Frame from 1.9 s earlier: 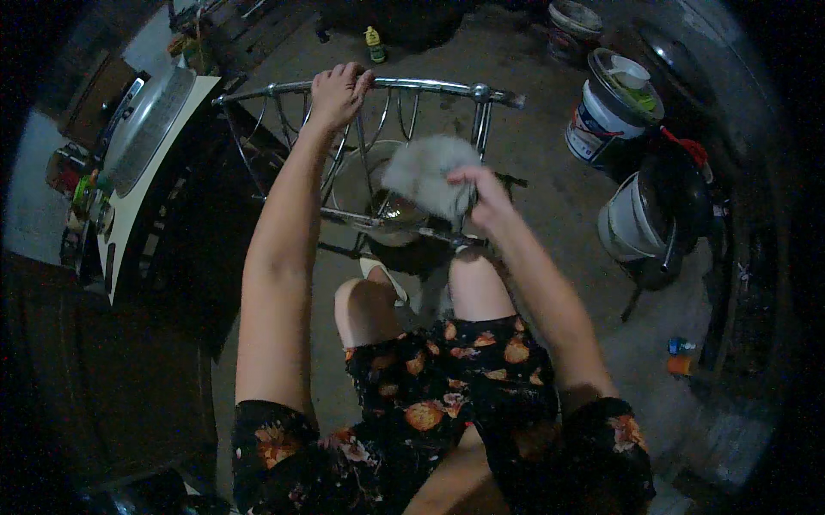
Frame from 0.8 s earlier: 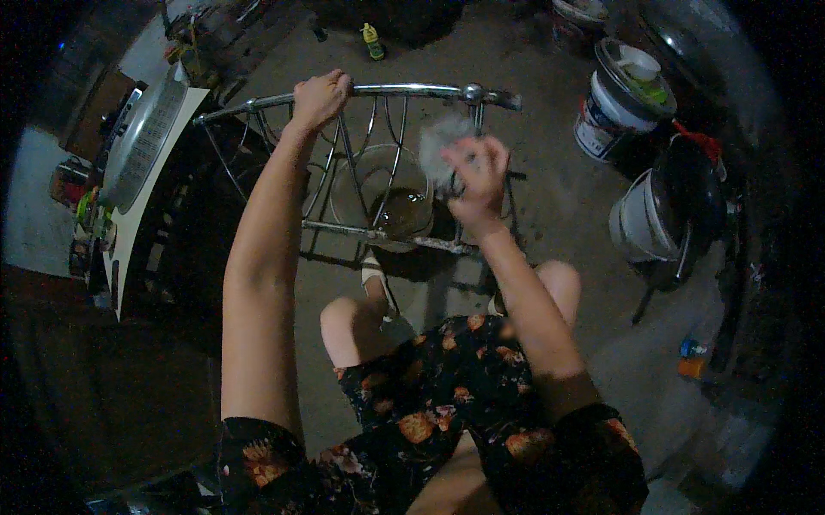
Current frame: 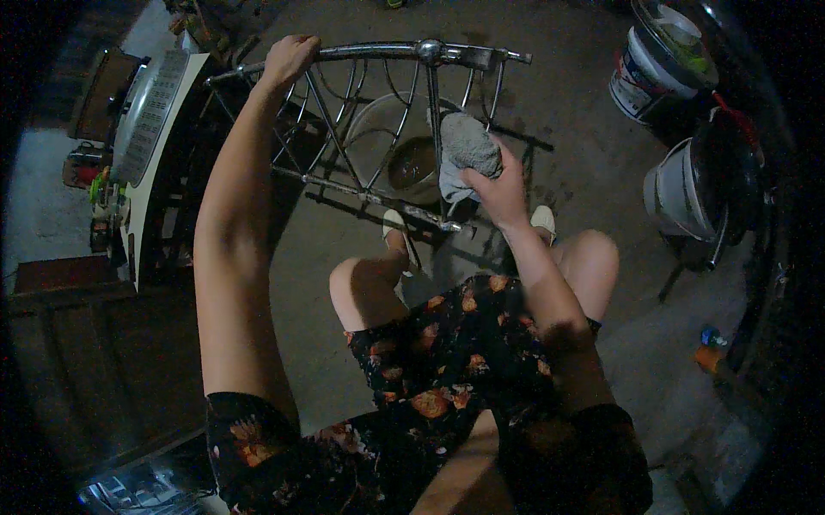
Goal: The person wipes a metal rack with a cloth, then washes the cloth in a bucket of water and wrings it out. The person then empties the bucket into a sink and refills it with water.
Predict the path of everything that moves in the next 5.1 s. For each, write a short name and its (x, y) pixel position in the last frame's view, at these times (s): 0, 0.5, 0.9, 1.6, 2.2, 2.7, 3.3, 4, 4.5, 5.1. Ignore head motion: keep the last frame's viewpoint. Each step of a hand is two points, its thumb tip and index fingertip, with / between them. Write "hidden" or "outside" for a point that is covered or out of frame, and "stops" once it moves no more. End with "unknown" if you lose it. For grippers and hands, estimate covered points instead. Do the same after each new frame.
chrome metal corner rack: (363, 122) (374, 117) (367, 111) (334, 83) (382, 93) (363, 120) (390, 128) (400, 124) (399, 135) (368, 118)
gray cleaning cloth: (467, 152) (519, 138) (461, 128) (573, 111) (579, 112) (551, 118) (546, 119) (520, 160) (528, 208) (516, 188)
left hand: (315, 38)/(312, 44) (335, 44)/(331, 51) (321, 51)/(313, 59) outside/(265, 10) (314, 159)/(302, 171) (337, 191)/(335, 190) (371, 187)/(365, 181) (372, 191)/(368, 183) (381, 200)/(374, 185) (378, 198)/(369, 180)
right hand: (466, 168)/(480, 135) (526, 143)/(534, 130) (479, 165)/(467, 131) (581, 126)/(583, 132) (590, 128)/(588, 131) (563, 132)/(564, 138) (552, 133)/(556, 135) (518, 166)/(520, 151) (518, 187)/(522, 172) (505, 179)/(510, 169)

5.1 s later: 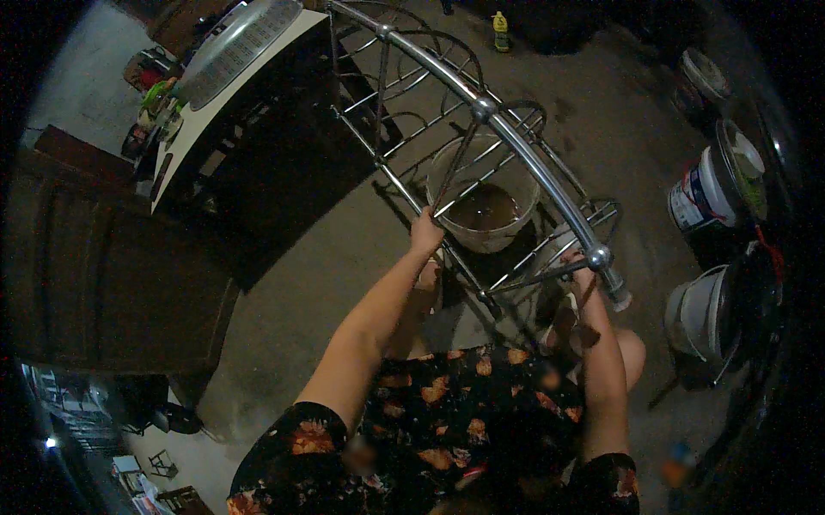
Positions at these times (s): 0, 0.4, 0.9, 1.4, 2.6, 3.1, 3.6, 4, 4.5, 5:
chrome metal corner rack: (454, 148) (459, 145) (466, 163) (462, 153) (463, 152) (481, 144) (462, 141) (480, 148) (475, 151) (477, 161)
gray cleaning cloth: (565, 267) (557, 267) (584, 227) (513, 266) (591, 142) (513, 289) (540, 259) (568, 241) (599, 243) (561, 246)
left hand: (434, 229)/(430, 208) (433, 214)/(430, 208) (421, 209)/(419, 205) (424, 200)/(419, 200) (432, 208)/(429, 206) (442, 202)/(434, 199) (424, 202)/(416, 199) (444, 206)/(435, 202) stops
right hand: (559, 255)/(565, 246) (559, 252)/(566, 246) (583, 236)/(591, 221) (524, 291)/(530, 264) (565, 214)/(585, 167) (514, 308)/(529, 280) (528, 275)/(546, 252) (559, 250)/(576, 232) (600, 259)/(613, 246) (560, 256)/(576, 236)

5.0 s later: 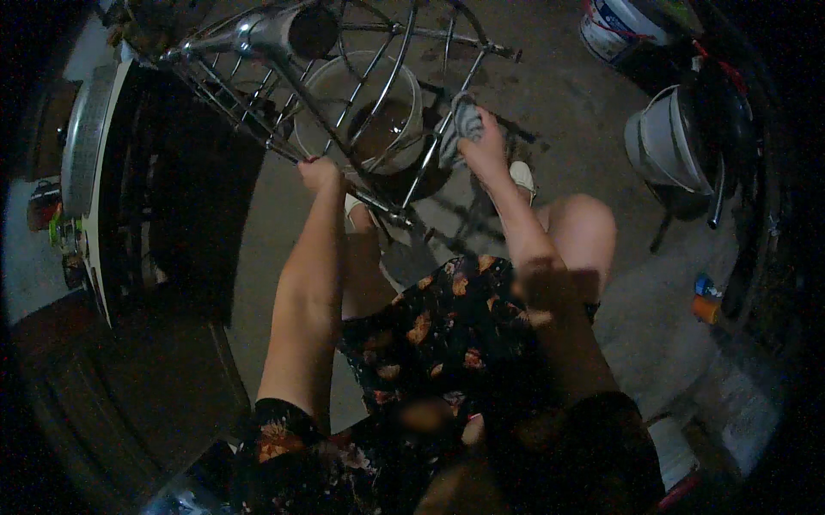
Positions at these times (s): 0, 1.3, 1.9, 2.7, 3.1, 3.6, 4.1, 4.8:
chrome metal corner rack: (333, 90) (225, 120) (235, 108) (120, 354) (156, 328) (174, 317) (223, 276) (230, 335)
gray cleaning cloth: (459, 129) (408, 165) (445, 207) (273, 249) (311, 214) (366, 161) (432, 151) (439, 121)
left hand: (319, 157)/(310, 158) (312, 144)/(303, 147) (266, 160)/(290, 133) (179, 338)/(185, 327) (234, 332)/(231, 330) (258, 317)/(259, 319) (288, 309)/(284, 314) (324, 322)/(324, 323)
right hand: (463, 140)/(472, 110) (441, 165)/(400, 125) (482, 198)/(458, 171) (297, 221)/(271, 210) (343, 205)/(317, 185) (399, 154)/(388, 144) (463, 146)/(453, 137) (469, 118)/(462, 115)

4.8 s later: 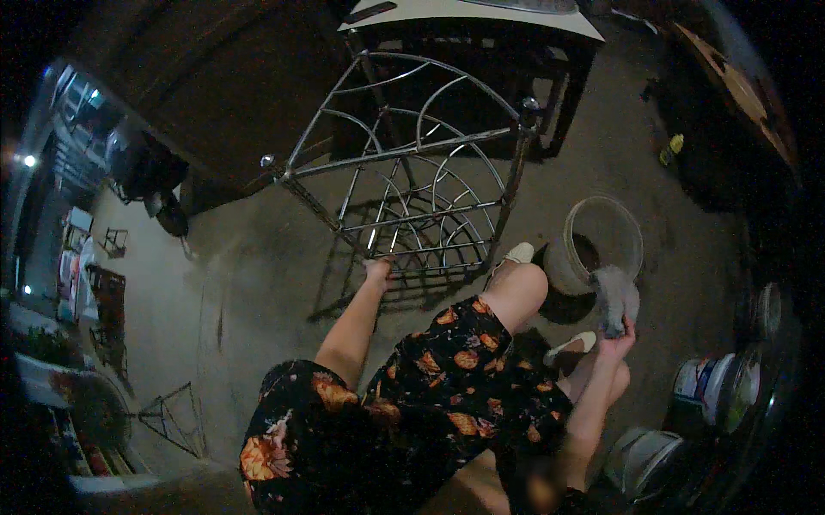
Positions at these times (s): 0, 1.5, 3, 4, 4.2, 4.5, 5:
chrome metal corner rack: (406, 174) (422, 182) stops
gray cleaning cloth: (616, 296) (600, 312) (600, 286) (606, 250) stops
translucent plastic bucket: (598, 245) (598, 245) (598, 245) (610, 248) (610, 250) (608, 253) (597, 290)
left hand: (394, 258)/(388, 257) (418, 298)/(421, 308) (550, 238)/(554, 241) (593, 214)/(590, 220) (594, 207)/(595, 214) (600, 203)/(605, 209) (603, 210)/(607, 217)
right hand: (628, 315)/(625, 309) (612, 315)/(610, 307) (621, 318)/(620, 301) (629, 289)/(633, 292) (613, 296)/(618, 307) (617, 292)/(609, 303) (591, 336)/(584, 340)

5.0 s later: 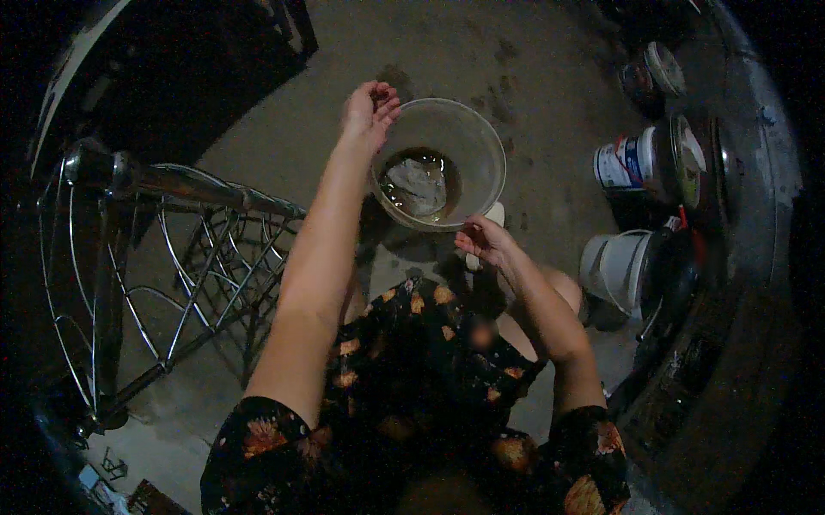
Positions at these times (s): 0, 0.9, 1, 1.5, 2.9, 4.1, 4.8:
gray cleaning cloth: (416, 185) (416, 210) (415, 208) (420, 185) (439, 182) (427, 189) (440, 185)
translucent plastic bucket: (437, 165) (444, 183) stops
left hand: (373, 85)/(384, 88) (393, 84)/(404, 90) (387, 80)/(398, 84) (401, 87)/(411, 90) (437, 153)/(447, 172) (418, 159)/(423, 159) (439, 166)/(448, 174)
right hand: (468, 217)/(464, 225) (422, 220)/(429, 214) (424, 221)/(434, 210) (431, 210)/(429, 191) (440, 198)/(441, 183) (433, 196)/(438, 186) (444, 196)/(446, 182)

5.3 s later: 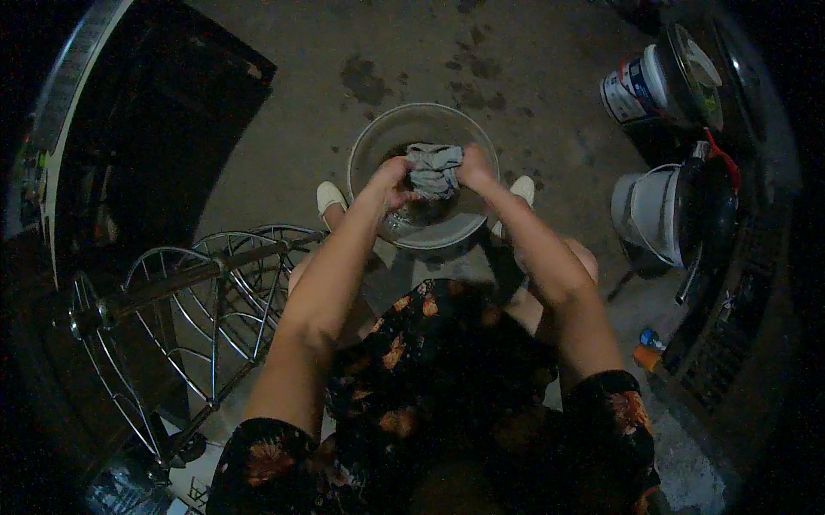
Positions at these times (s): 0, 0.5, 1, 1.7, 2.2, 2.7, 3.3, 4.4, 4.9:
gray cleaning cloth: (434, 171) (436, 172) (447, 166) (430, 173) (426, 189) (418, 176) (420, 187) (438, 146) (423, 190)
left hand: (412, 159)/(423, 161) (443, 143)/(442, 142) (400, 171)/(398, 145) (399, 159)/(388, 152) (425, 220)/(424, 194) (410, 174)/(408, 165) (438, 212)/(433, 210) (402, 174)/(398, 176) (432, 209)/(420, 206)
right hand: (455, 161)/(452, 155) (447, 151)/(435, 136) (476, 141)/(464, 126) (485, 130)/(477, 116) (498, 130)/(488, 124) (472, 116)/(464, 110) (484, 117)/(477, 113) (458, 112)/(448, 113) (468, 120)/(465, 116)

